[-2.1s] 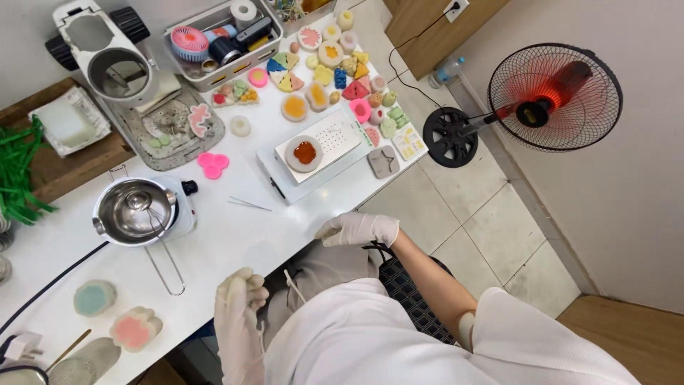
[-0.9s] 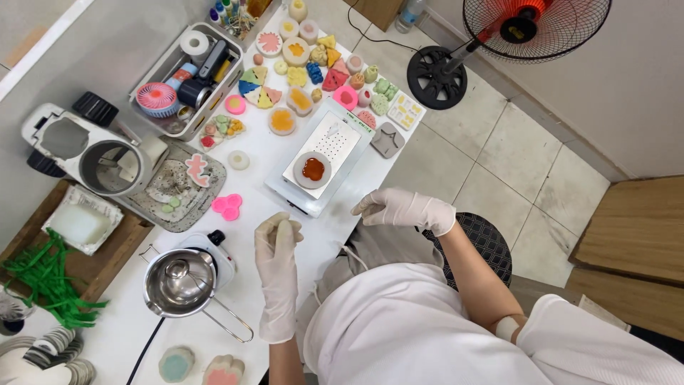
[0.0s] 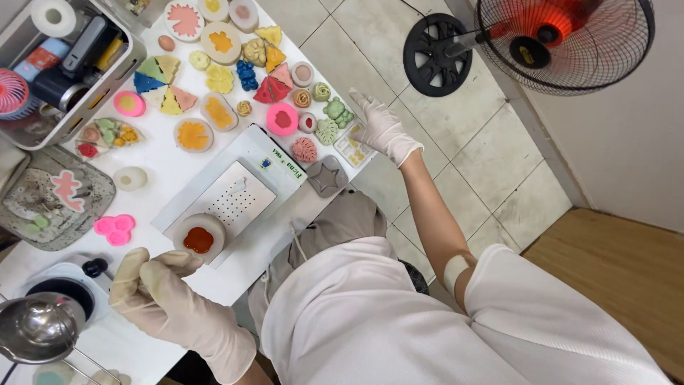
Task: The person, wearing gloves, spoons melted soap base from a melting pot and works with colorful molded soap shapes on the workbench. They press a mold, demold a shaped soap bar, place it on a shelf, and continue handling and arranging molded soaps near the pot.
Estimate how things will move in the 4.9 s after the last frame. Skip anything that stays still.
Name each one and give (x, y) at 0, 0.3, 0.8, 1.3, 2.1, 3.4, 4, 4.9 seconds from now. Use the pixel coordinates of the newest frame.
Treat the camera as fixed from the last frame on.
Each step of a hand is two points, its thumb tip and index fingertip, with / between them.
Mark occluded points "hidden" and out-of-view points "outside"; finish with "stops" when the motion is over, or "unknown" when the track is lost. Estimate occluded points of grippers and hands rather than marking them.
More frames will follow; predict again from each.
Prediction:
green bear-shaped soap: (339, 112) (338, 120) (336, 114) (343, 108) (134, 249) (118, 333) (188, 275) (353, 112)
left hand: (152, 267)/(144, 260) (179, 265)/(175, 258) (195, 249)/(187, 242) (179, 263)/(172, 256) (41, 323)/(99, 261) (61, 368)/(88, 334) (134, 297)/(159, 270) (189, 248)/(208, 222)
right hand: (351, 137)/(354, 88) (342, 139)/(329, 92) (341, 135)/(329, 92) (339, 130)/(337, 83) (121, 310)/(82, 242) (142, 353)/(72, 327) (203, 294)/(153, 263) (357, 134)/(350, 99)

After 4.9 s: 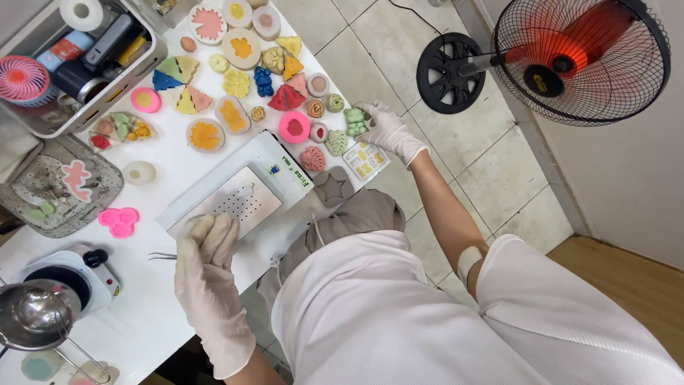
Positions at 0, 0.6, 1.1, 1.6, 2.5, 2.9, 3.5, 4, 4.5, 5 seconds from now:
green bear-shaped soap: (356, 121) (325, 129) (310, 145) stops
translucent silicone bear mold: (94, 375) (94, 375) (94, 375) (102, 379) outside outside outside outside (1, 348) (3, 346)
pink bear-shaped soap: (88, 380) (88, 380) (88, 380) outside outside outside outside outside (1, 348) (4, 346)
metal tweezers: (162, 256) (162, 256) (162, 256) (162, 256) (162, 256) (165, 262) (120, 274) (43, 346) (52, 328) (52, 330)
left hand: (184, 247)/(205, 223) (174, 264)/(195, 238) (156, 372)/(162, 350) (100, 375)/outside outside outside outside outside outside outside
right hand: (358, 142)/(354, 108) (343, 136)/(336, 100) (349, 146)/(350, 104) (289, 212)/(297, 170) outside (168, 295)/(165, 277) (115, 307)/(118, 294) (41, 384)/(26, 377) (49, 362)/(44, 358) (45, 362)/(41, 357)

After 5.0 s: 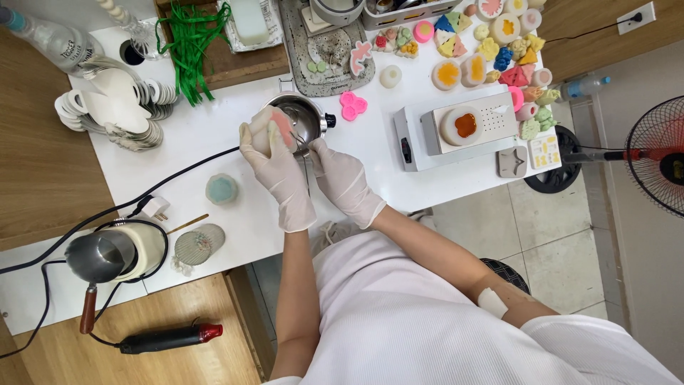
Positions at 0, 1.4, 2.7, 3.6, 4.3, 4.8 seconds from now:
translucent silicone bear mold: (271, 130) (266, 132) (362, 186) (364, 196) (357, 197) (364, 179)
pink bear-shaped soap: (282, 128) (277, 130) (362, 189) (365, 199) (357, 201) (364, 179)
left hand: (273, 128)/(245, 124) (264, 129)/(240, 127) (338, 165)/(336, 164) (336, 170)/(344, 174) (325, 166)/(352, 169) (330, 172)/(338, 158)
right hand: (313, 155)/(314, 149) (312, 155)/(315, 150) (381, 161)/(360, 160) (377, 163)/(365, 171) (379, 165)/(367, 159) (385, 163)/(365, 163)

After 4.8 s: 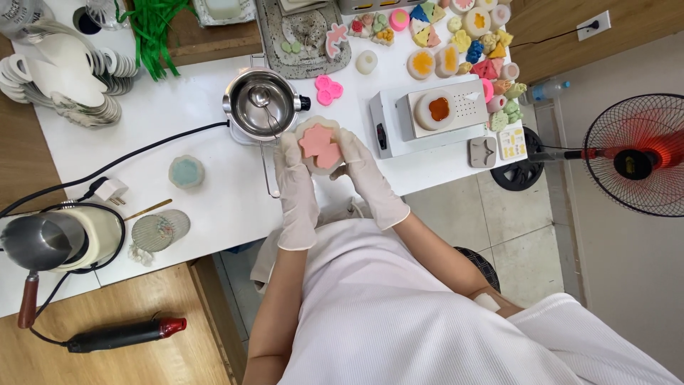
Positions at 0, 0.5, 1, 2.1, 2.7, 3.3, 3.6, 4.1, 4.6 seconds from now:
translucent silicone bear mold: (320, 145) (307, 143) (315, 142) (300, 142) (302, 138) (307, 134) stops
pink bear-shaped soap: (320, 145) (307, 143) (306, 141) (320, 143) (322, 138) (325, 129) (324, 122) (331, 119) (329, 130)
left hand: (288, 142)/(299, 133) (275, 143)/(295, 126) (281, 135)/(312, 130) (296, 148)/(289, 141) (313, 140)/(290, 137) (328, 141)/(303, 131) (333, 143)/(315, 138) (327, 146)/(305, 134) (323, 146)/(297, 128)
right hand: (345, 136)/(327, 140) (332, 138)/(326, 148) (336, 153)/(331, 146) (308, 174)/(329, 112) (322, 160)/(345, 109) (331, 149)/(347, 107) (335, 139)/(344, 102) (330, 134)/(334, 110) (333, 130)/(338, 105)

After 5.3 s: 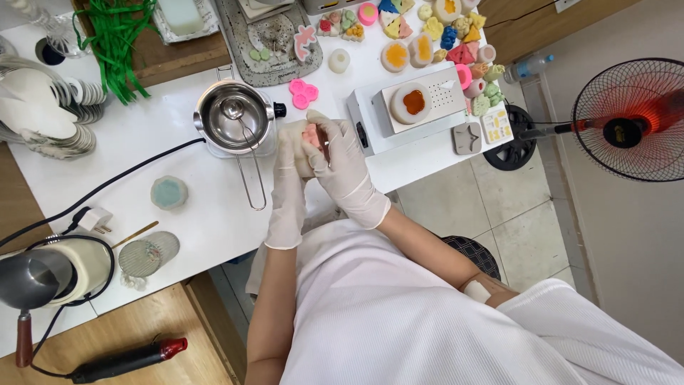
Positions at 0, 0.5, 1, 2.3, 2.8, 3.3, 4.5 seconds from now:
translucent silicone bear mold: (299, 147) (293, 145) (293, 142) (213, 183) (208, 197) (194, 218) (190, 234)
pink bear-shaped soap: (312, 137) (313, 135) (313, 133) (321, 133) (307, 125) (263, 119) (210, 133)
left hand: (279, 138)/(304, 131) (289, 141)/(293, 137) (311, 145)/(292, 128) (160, 191)/(208, 150) (158, 206)/(201, 162) (148, 227)/(177, 191) (144, 256)/(164, 217)
right hand: (307, 144)/(314, 115) (311, 140)/(317, 116) (310, 139)/(317, 121) (351, 98)/(302, 112) (291, 137)/(284, 116) (260, 136)/(243, 103) (260, 141)/(250, 124)

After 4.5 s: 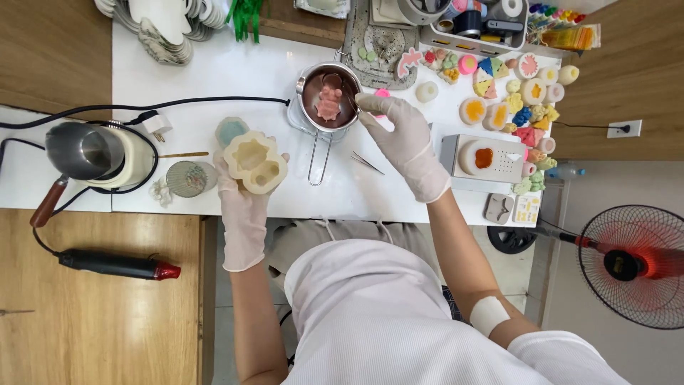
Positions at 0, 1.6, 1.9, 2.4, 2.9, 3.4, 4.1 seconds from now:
round mold with blue soap: (232, 132) (232, 132) (232, 132) (232, 132) (232, 132) (209, 115) (330, 189)
left hand: (212, 158)/(240, 136) outside outside outside (203, 189)/(176, 167) (232, 126)/(196, 97) (338, 182)/(342, 173)

